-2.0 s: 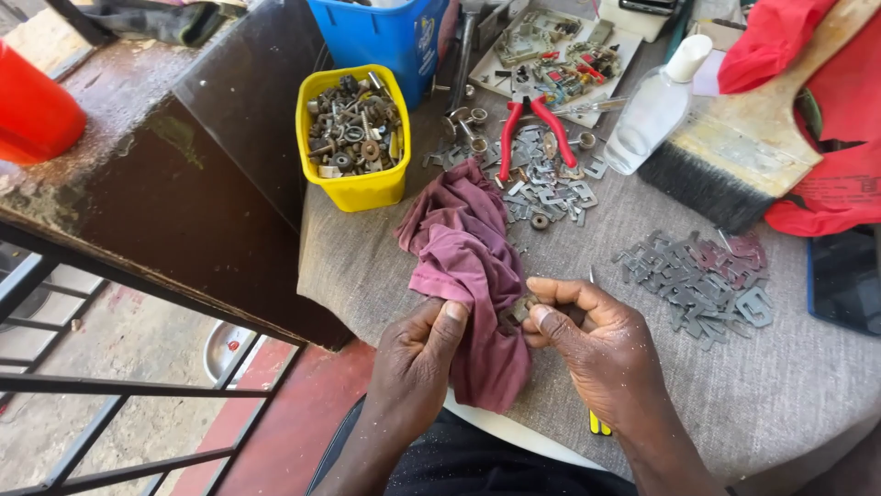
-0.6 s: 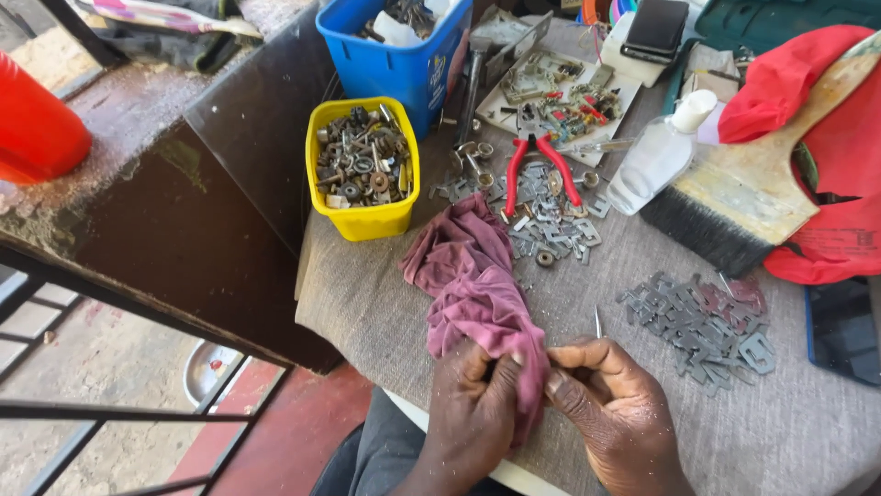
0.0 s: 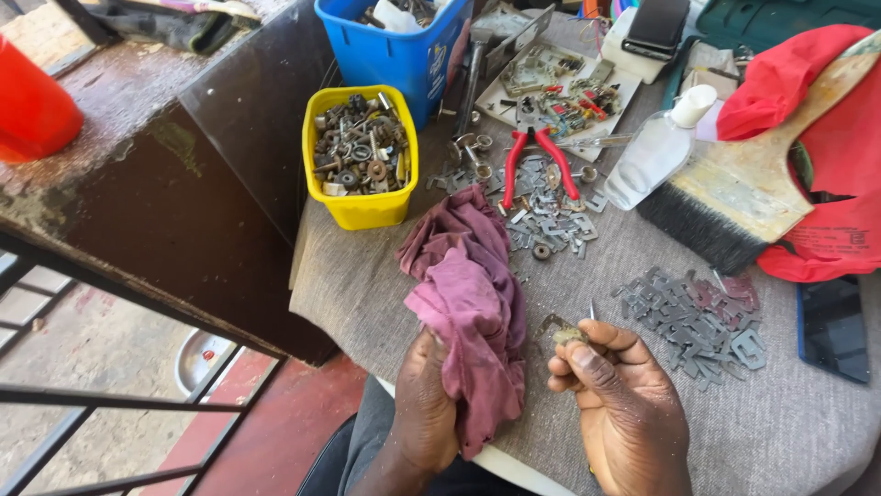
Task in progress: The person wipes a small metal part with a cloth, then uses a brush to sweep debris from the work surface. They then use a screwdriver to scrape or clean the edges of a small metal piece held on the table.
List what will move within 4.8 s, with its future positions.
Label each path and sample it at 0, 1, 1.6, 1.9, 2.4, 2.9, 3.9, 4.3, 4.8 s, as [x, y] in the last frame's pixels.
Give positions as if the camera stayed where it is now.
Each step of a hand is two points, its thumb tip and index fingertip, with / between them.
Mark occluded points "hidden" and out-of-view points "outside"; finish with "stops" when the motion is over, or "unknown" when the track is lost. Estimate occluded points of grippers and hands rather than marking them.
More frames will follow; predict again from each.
purple cloth: [468, 306] [466, 299] [471, 287] [473, 284] [457, 313] [457, 315] [450, 315] [453, 319] [463, 305]
small hooked metal part: [560, 331] [507, 346] [499, 362] [495, 369] [518, 343] [505, 343] [535, 336] [513, 332] [525, 328]
left hand: [438, 330]/[476, 322] [486, 357]/[486, 372] [487, 362]/[495, 365] [475, 338]/[462, 390] [436, 326]/[473, 324] [444, 353]/[468, 316] [406, 361]/[451, 321] [462, 365]/[466, 368] [441, 300]/[457, 389]
right hand: [576, 359]/[585, 331] [506, 364]/[513, 347] [494, 383]/[506, 365] [489, 389]/[510, 349] [522, 370]/[533, 339] [514, 366]/[522, 347] [549, 356]/[558, 342] [522, 339]/[524, 327] [548, 338]/[555, 322]

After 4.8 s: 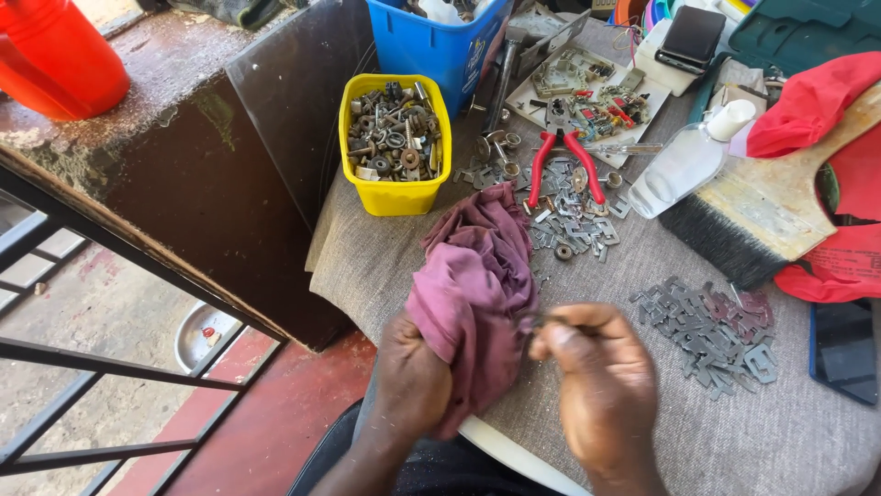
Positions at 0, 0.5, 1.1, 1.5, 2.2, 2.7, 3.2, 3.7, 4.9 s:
purple cloth: [475, 296] [479, 284] [507, 250] [500, 222] [522, 269] [497, 268] [513, 286] [510, 274] [521, 256]
small hooked metal part: [534, 324] [604, 265] [658, 294] [644, 309] [634, 305] [633, 308] [642, 305] [628, 315] [661, 302]
left hand: [454, 290]/[463, 377] [449, 309]/[457, 296] [493, 305]/[512, 296] [481, 229]/[473, 253] [461, 241]/[441, 226] [429, 204]/[438, 223] [520, 420]/[553, 414] [488, 307]/[488, 303] [449, 120]/[452, 147]
right hand: [556, 336]/[564, 321] [607, 295]/[621, 284] [669, 320]/[675, 292] [659, 329]/[663, 311] [649, 328]/[654, 311] [647, 327]/[651, 311] [658, 325]/[664, 311] [642, 332]/[642, 314] [678, 309]/[665, 266]

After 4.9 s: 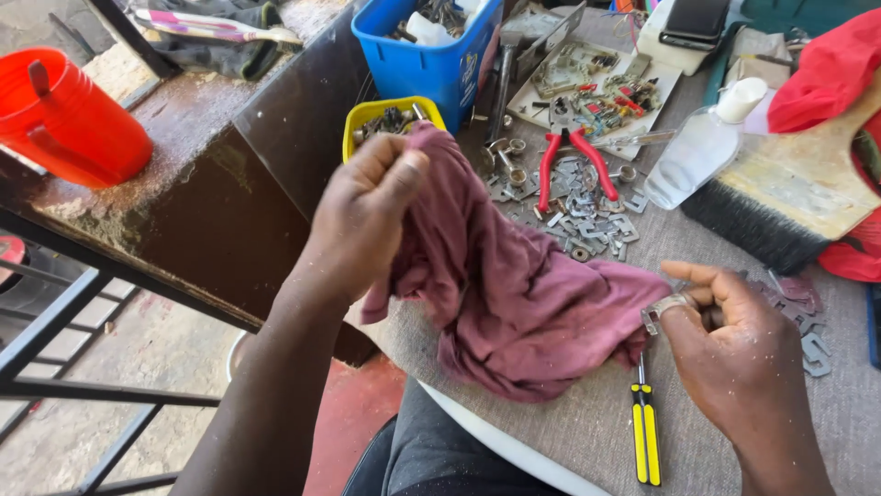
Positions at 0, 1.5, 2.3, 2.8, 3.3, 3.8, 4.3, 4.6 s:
purple cloth: [502, 282] [474, 280] [494, 273] [466, 285] [470, 296] stops
small hooked metal part: [663, 309] [556, 319] [534, 327] [522, 332] [663, 231] [640, 223] hidden hidden
left hand: [417, 159]/[423, 184] [402, 315]/[404, 333] [465, 334]/[467, 360] [478, 336]/[480, 333] [454, 325]/[465, 336] stops
right hand: [681, 315]/[665, 271] [562, 338]/[577, 328] [486, 360]/[490, 355] [535, 346]/[534, 338] [675, 233]/[673, 222] [650, 239]/[644, 236] [618, 241]/[607, 230] [595, 244]/[602, 250]

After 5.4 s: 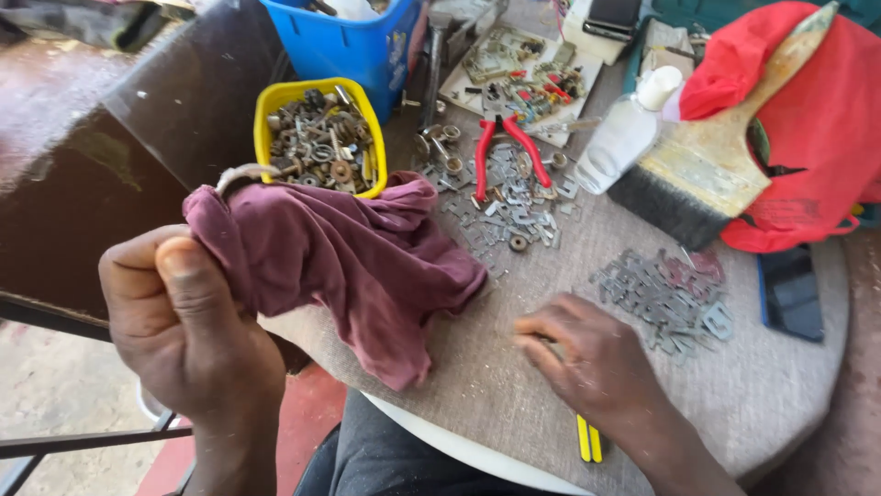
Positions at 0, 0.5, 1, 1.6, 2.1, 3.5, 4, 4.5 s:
purple cloth: [351, 262] [379, 268] [366, 272] [367, 266] [367, 263] [357, 265] [366, 254] [391, 260]
small hooked metal part: [544, 340] [512, 350] [512, 350] [512, 350] [512, 350] [512, 350] hidden hidden
small dark metal piece: hidden hidden hidden hidden hidden [531, 175] [535, 281] [509, 277]
left hand: [170, 250]/[196, 258] [448, 335]/[417, 279] [400, 303]/[394, 284] [403, 300]/[395, 282] [399, 302]/[394, 279] [392, 302]/[388, 282] [413, 296]/[412, 288] [391, 284]/[365, 262]
right hand: [516, 340]/[517, 334] [508, 292]/[482, 254] [483, 288]/[492, 240] [551, 279]/[546, 252] [536, 248]/[538, 213] [535, 173]/[535, 184] [500, 285]/[495, 276] [518, 295]/[508, 287]

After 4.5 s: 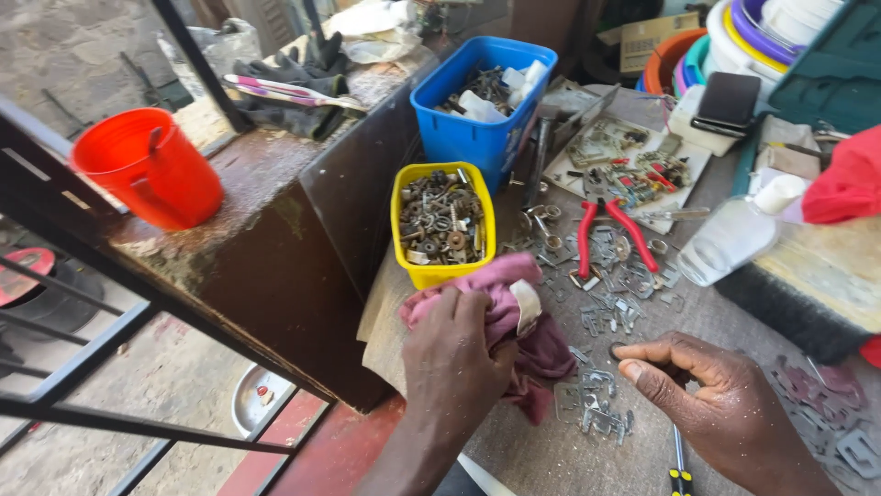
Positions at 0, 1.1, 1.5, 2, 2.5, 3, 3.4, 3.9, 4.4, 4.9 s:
purple cloth: [502, 320] [453, 222] stops
wide paintbrush with wooden handle: [819, 276] [819, 276] [819, 276] [819, 276] [819, 276] [819, 276] [819, 276] [777, 263] [856, 291] outside
small bunch of flat silver metal plates: [595, 402] [595, 402] [546, 363] [562, 381] [552, 370] [541, 358] [533, 348] stops
left hand: [500, 342]/[481, 318] [536, 407]/[538, 386] [514, 380]/[522, 362] [584, 440]/[566, 359] [569, 423]/[565, 415] [566, 411]/[563, 398] [557, 409]/[569, 393] [516, 378]/[535, 365] [530, 390]/[524, 380] [656, 453]/[666, 457]
right hand: [627, 373]/[616, 362] [589, 437]/[578, 391] [620, 416]/[624, 381] [646, 406]/[633, 381] [608, 288]/[598, 275] [535, 212]/[528, 205] [604, 372]/[597, 365] [769, 290]/[849, 254] [874, 286]/outside outside

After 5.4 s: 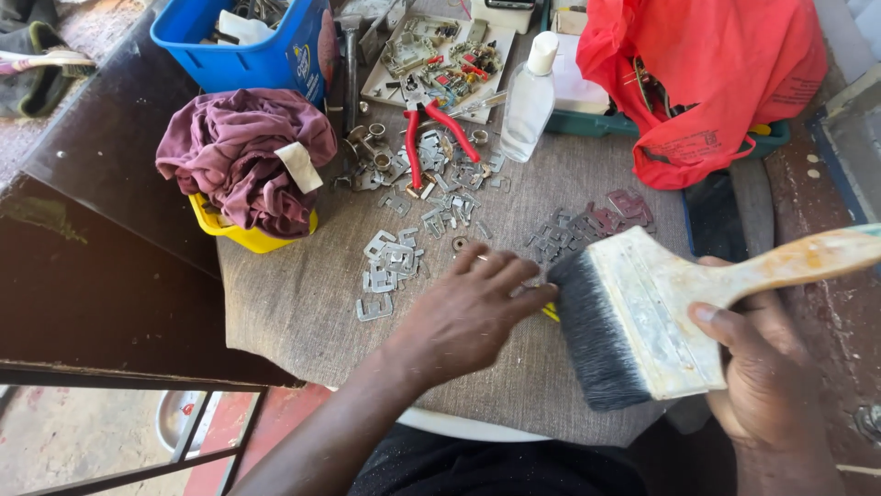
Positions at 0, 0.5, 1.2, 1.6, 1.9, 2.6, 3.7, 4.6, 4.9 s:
wide paintbrush with wooden handle: [658, 310] [693, 345] [632, 331] [602, 324] [556, 329] [529, 334] [489, 343] [459, 369] [565, 327]
yellow and black screwdriver: [548, 309] [557, 309] [395, 248] [382, 256] [381, 254] [383, 254] [342, 257] [349, 246] [334, 253]
small bunch of flat silver metal plates: [387, 270] [387, 270] [433, 250] [432, 247] [429, 246] [418, 250] [402, 250] stops
left hand: [517, 317]/[560, 292] [538, 320]/[566, 291] [428, 260]/[400, 238] [418, 268]/[382, 242] [402, 260]/[387, 235] [416, 258]/[389, 226] [369, 264]/[356, 231] [375, 254]/[364, 233] [362, 255]/[351, 230]
right hand: [703, 312]/[703, 265] [769, 328]/[760, 314] [694, 334]/[700, 325] [663, 325]/[668, 317] [612, 325]/[621, 314] [584, 326]/[588, 312] [555, 368]/[552, 328] [513, 373]/[525, 346] [645, 312]/[641, 293]

